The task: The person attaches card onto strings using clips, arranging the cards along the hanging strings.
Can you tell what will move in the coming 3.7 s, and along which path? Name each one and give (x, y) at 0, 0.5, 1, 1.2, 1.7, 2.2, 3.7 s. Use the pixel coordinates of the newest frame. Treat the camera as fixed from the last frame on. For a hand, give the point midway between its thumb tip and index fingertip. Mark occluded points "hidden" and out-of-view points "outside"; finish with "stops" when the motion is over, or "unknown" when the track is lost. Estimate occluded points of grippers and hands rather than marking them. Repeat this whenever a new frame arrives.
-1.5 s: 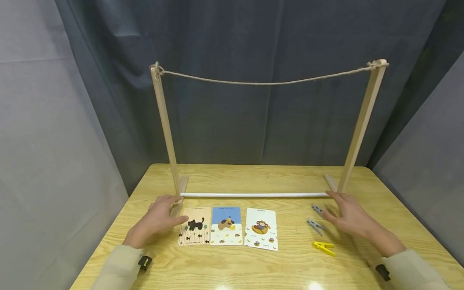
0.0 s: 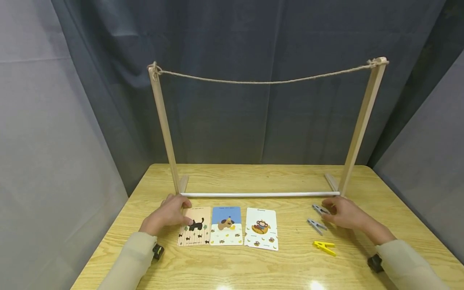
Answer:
beige black cat card: (195, 226) (195, 227) (195, 227) (195, 226) (195, 224) (195, 218) (196, 185)
gray-blue clothespin: (320, 210) (321, 210) (321, 210) (321, 210) (321, 208) (321, 207) (315, 188)
left hand: (200, 213) (200, 213) (200, 212) (201, 212) (201, 209) (200, 202) (200, 174)
right hand: (325, 209) (327, 212) (327, 212) (327, 212) (327, 210) (327, 209) (320, 190)

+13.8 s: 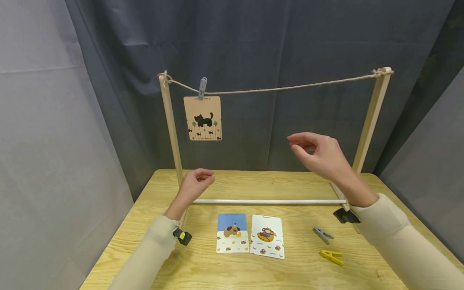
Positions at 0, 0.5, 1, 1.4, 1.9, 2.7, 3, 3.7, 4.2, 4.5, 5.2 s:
left hand: (222, 175) (229, 190) (233, 203) (234, 208) (235, 211) (234, 215) (234, 218) stops
right hand: (294, 144) (304, 164) (307, 186) (310, 198) (315, 210) (321, 220) (323, 225) (327, 233) (329, 236) stops

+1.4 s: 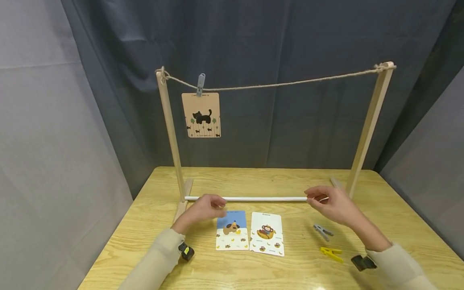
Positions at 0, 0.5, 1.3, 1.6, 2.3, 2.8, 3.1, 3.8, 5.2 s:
blue and white dog card: (232, 230) (232, 230) (232, 230) (232, 230) (232, 232) (232, 231) (233, 232) (233, 231) (233, 213)
left hand: (233, 206) (235, 209) (233, 213) (234, 215) (233, 218) (233, 217) (233, 217) (233, 217) (233, 199)
right hand: (310, 196) (315, 207) (321, 217) (323, 222) (327, 231) stops

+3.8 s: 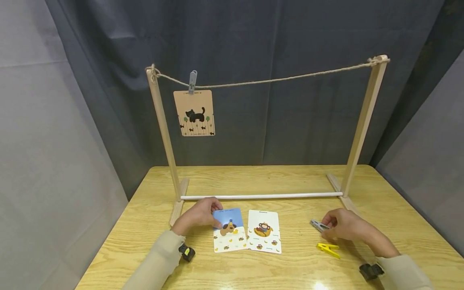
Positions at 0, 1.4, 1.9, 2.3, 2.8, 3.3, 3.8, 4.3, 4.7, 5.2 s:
blue and white dog card: (230, 230) (229, 212) (230, 200) (230, 196) (233, 194) (234, 187) (238, 175) (245, 161) (248, 151) (248, 145)
gray-blue clothespin: (320, 226) (320, 226) (319, 226) (320, 225) (318, 217) (317, 214) (315, 212) (314, 211) (314, 201) (319, 184)
left hand: (229, 216) (229, 198) (229, 188) (228, 185) (229, 183) (232, 177) (237, 165) (242, 151) (245, 141) (246, 134)
right hand: (327, 229) (326, 228) (327, 228) (326, 228) (325, 220) (323, 215) (321, 214) (320, 211) (320, 201) (326, 184)

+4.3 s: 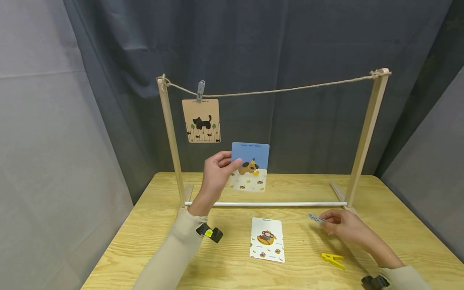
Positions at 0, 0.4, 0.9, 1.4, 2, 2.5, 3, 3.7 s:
blue and white dog card: (249, 167) (252, 157) (253, 151) (253, 148) (254, 145) (255, 143) (255, 141) (255, 138)
gray-blue clothespin: (318, 219) (317, 209) (322, 191) (323, 178) (321, 162) (316, 144) (306, 124) (285, 91)
left hand: (247, 158) (250, 147) (250, 141) (251, 138) (251, 135) (252, 133) (252, 131) (252, 128)
right hand: (323, 219) (324, 210) (329, 192) (330, 180) (330, 166) (325, 147) (315, 125) (295, 91)

